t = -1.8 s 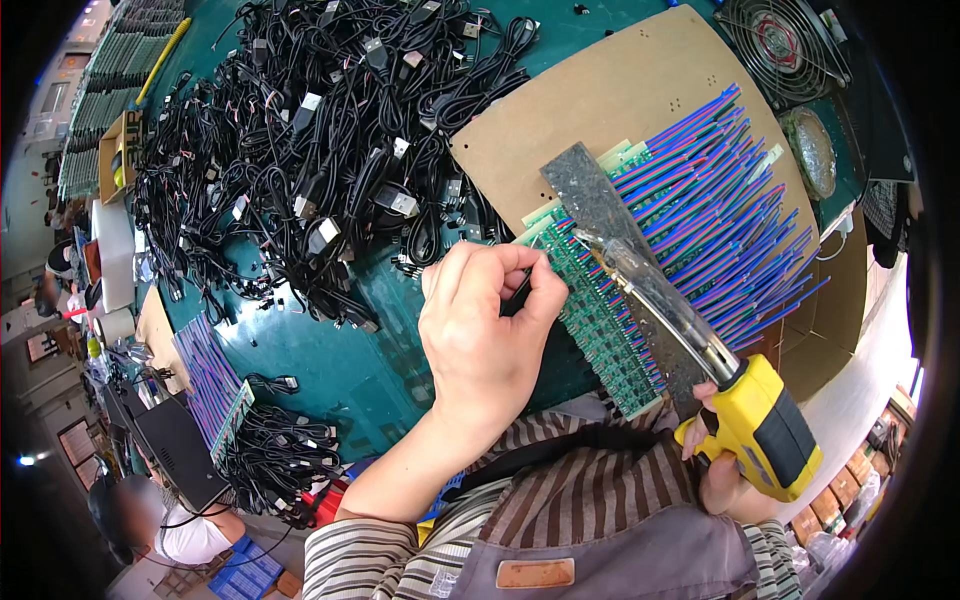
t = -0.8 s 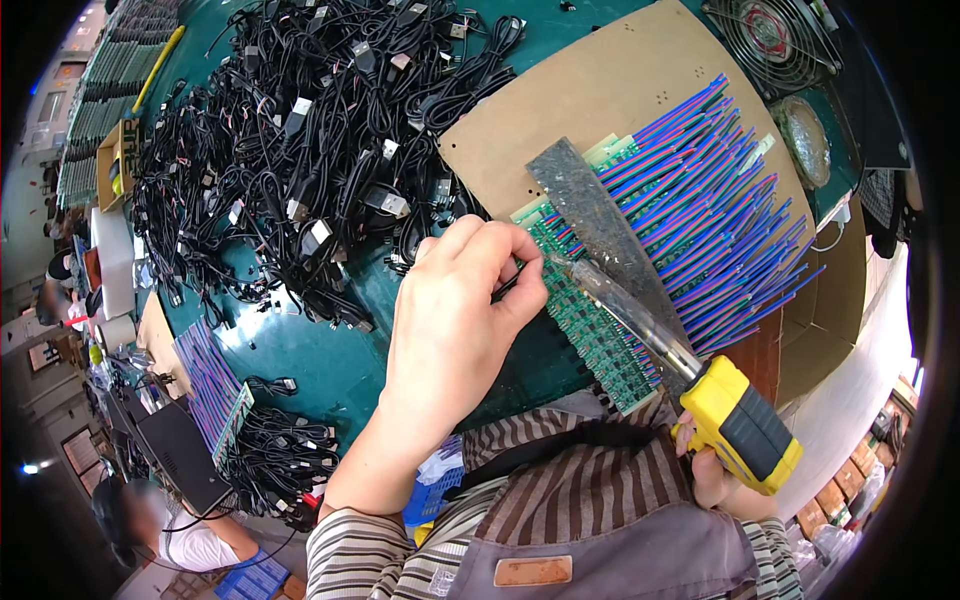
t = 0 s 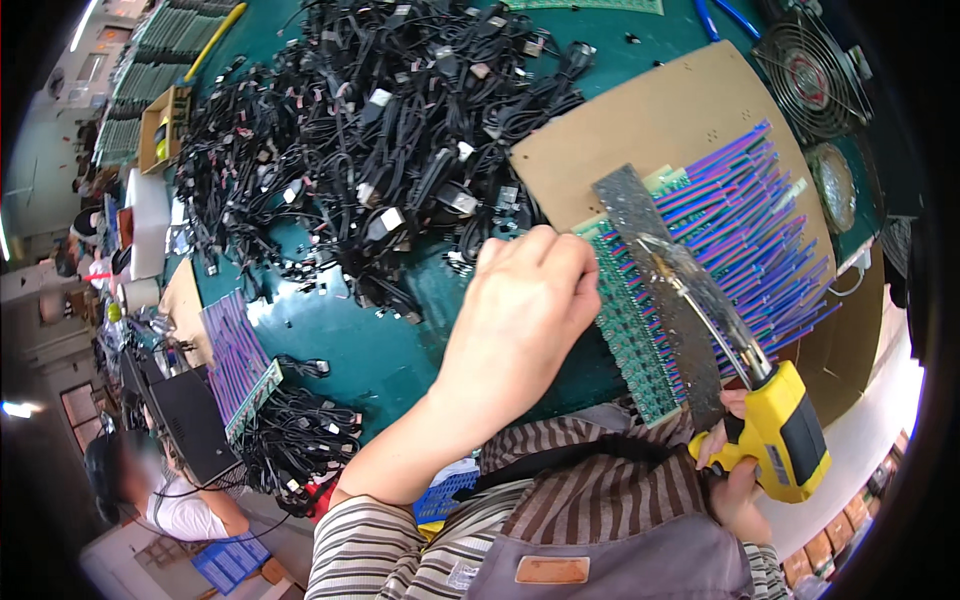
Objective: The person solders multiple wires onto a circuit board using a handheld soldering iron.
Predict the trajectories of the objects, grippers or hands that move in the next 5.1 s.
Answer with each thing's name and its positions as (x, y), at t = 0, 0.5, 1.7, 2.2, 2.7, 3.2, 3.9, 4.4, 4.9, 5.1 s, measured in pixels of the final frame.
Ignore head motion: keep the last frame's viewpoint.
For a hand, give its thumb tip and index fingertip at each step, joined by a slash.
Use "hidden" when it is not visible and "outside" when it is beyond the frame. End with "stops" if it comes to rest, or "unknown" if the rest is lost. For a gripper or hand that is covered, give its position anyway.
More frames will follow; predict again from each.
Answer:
yellow soldering gun: (759, 387) (759, 378) (720, 401) (712, 404) (735, 406) (737, 404) (718, 413) (758, 396) (773, 386) (770, 387)
black USB cable: (531, 328) (505, 364) stops
black USB cable: hidden (335, 74) (542, 315) (547, 316) (549, 315) (544, 311) (562, 305) (535, 315) (504, 326) (504, 326)
left hand: (578, 282)/(581, 270) (338, 108)/(325, 104) (574, 287)/(568, 280) (572, 286)/(568, 284) (574, 289)/(571, 288) (574, 292)/(573, 279) (584, 296)/(580, 291) (582, 292)/(583, 289) (387, 222)/(371, 218) (315, 184)/(307, 186)
right hand: (741, 474)/(731, 394) (741, 470)/(724, 392) (698, 471)/(696, 444) (692, 473)/(698, 440) (708, 473)/(701, 448) (717, 472)/(706, 444) (693, 476)/(699, 448) (735, 483)/(722, 409) (755, 468)/(736, 404) (752, 469)/(732, 403)

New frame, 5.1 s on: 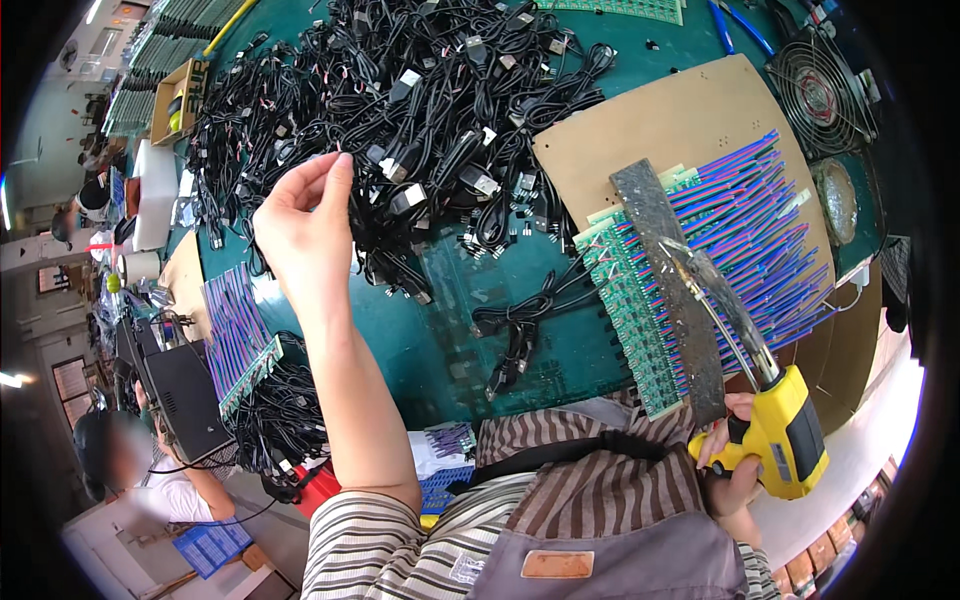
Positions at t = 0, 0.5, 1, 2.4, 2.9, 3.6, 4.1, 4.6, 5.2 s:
yellow soldering gun: (771, 390) (755, 411) (722, 412) (719, 425) (718, 430) (720, 413) (717, 414) (834, 420) (861, 348)
black USB cable: (345, 147) (614, 275) (624, 269) (625, 278) (624, 279) (626, 277) (620, 274) (622, 271) (563, 275)
left hand: (339, 158)/(330, 160) (578, 312)/(609, 286) (578, 310)/(610, 279) (576, 324)/(606, 290) (578, 312)/(607, 289) (579, 316)/(609, 291) (577, 308)/(608, 286) (578, 306)/(607, 284) (567, 315)/(605, 288)
right hand: (752, 469)/(733, 406) (737, 485)/(717, 414) (696, 478)/(694, 456) (691, 481)/(698, 450) (687, 482)/(699, 448) (690, 478)/(696, 442) (686, 478)/(692, 446) (783, 466)/(781, 422) (837, 389)/(841, 355)

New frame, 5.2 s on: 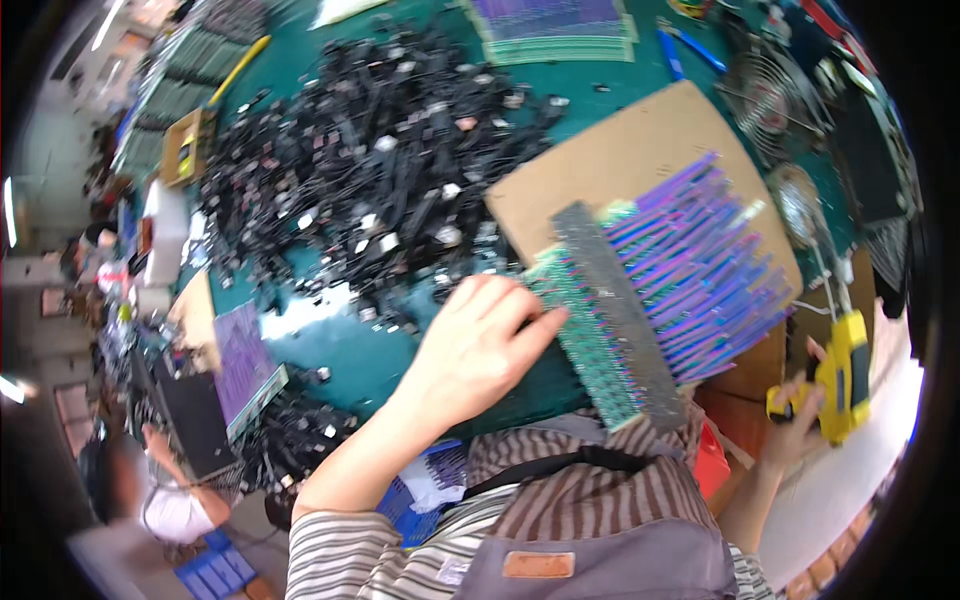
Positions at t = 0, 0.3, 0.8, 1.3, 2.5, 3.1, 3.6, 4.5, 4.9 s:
yellow soldering gun: (840, 337) (822, 358) (785, 376) (740, 409) (701, 426) (693, 424) (707, 426) (694, 431) (722, 423)
black USB cable: (503, 304) (469, 308) (469, 308) hidden hidden hidden hidden hidden hidden
black USB cable: hidden hidden (407, 134) (515, 337) (531, 327) (535, 328) (539, 330) (547, 335) (549, 333)
left hand: (529, 341)/(558, 314) (459, 207)/(453, 200) (402, 142)/(400, 131) (546, 331)/(551, 316) (554, 331)/(566, 319) (557, 333)/(566, 323) (555, 328)/(564, 320) stops
right hand: (818, 382)/(821, 349) (803, 425)/(792, 369) (764, 448)/(753, 388) (723, 486)/(702, 417) (676, 488)/(678, 457) (672, 488)/(676, 463) (689, 484)/(679, 467) (673, 495)/(678, 466) (701, 507)/(694, 434)

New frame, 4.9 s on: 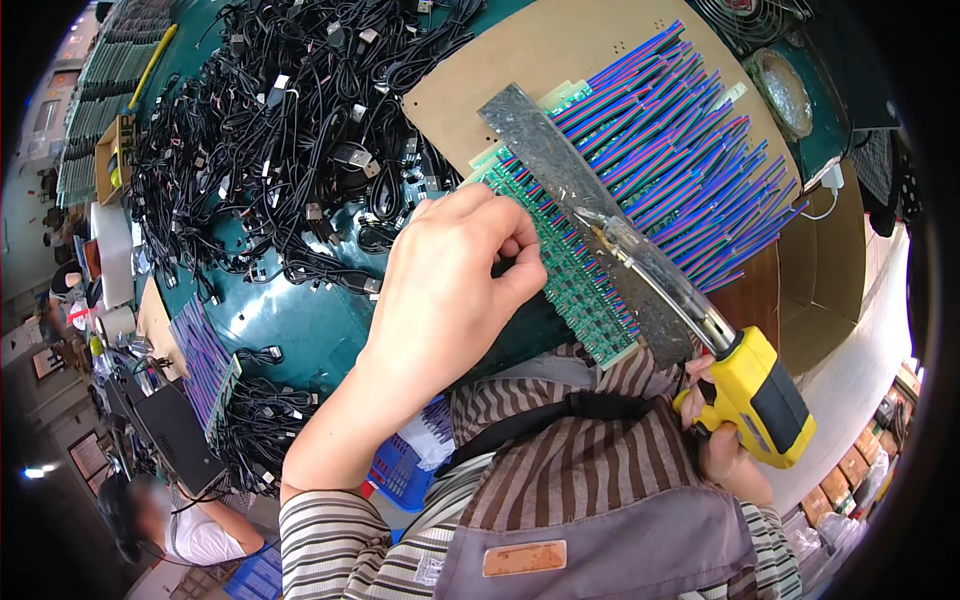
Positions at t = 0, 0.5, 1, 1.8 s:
yellow soldering gun: (730, 355) (741, 340) stops
black USB cable: (504, 265) (476, 274) (446, 282) hidden
black USB cable: hidden hidden (361, 212) (400, 229)
left hand: (516, 254)/(513, 244) (477, 227)/(474, 211) (351, 233)/(351, 211) (425, 208)/(414, 192)
right hand: (717, 459)/(699, 369) (727, 430)/(702, 358) stops

